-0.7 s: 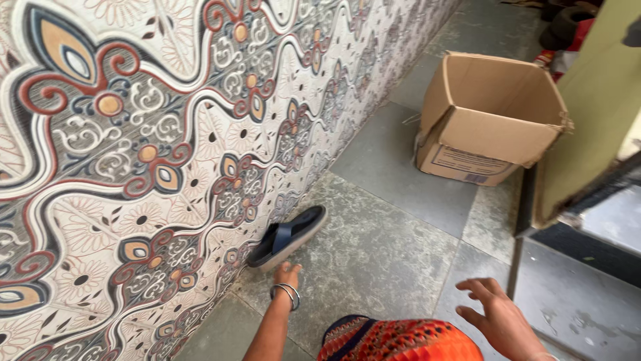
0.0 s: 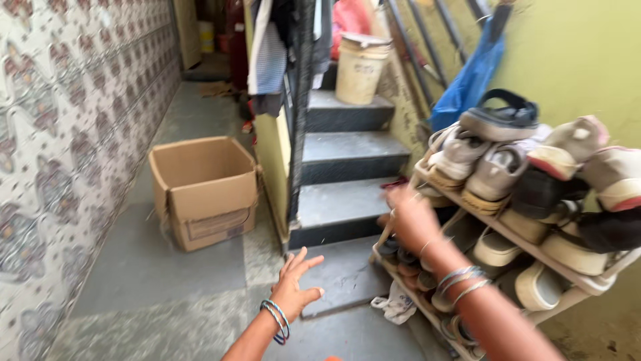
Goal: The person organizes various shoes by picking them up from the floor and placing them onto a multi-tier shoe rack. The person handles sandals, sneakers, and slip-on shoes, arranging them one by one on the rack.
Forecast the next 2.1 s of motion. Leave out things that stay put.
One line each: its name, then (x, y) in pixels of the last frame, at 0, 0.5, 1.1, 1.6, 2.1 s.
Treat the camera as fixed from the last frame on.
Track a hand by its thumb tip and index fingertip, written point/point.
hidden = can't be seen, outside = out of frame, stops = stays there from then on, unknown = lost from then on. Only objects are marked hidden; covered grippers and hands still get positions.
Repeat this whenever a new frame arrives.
navy blue thong sandal: (500, 115) (506, 109) (381, 112) (169, 356) outside
left hand: (320, 295)/(321, 262) (316, 298)/(314, 272) (278, 288)/(274, 267) (180, 359)/outside outside
right hand: (387, 218)/(387, 200) (478, 135)/(482, 111) (387, 166)/(384, 138) outside outside

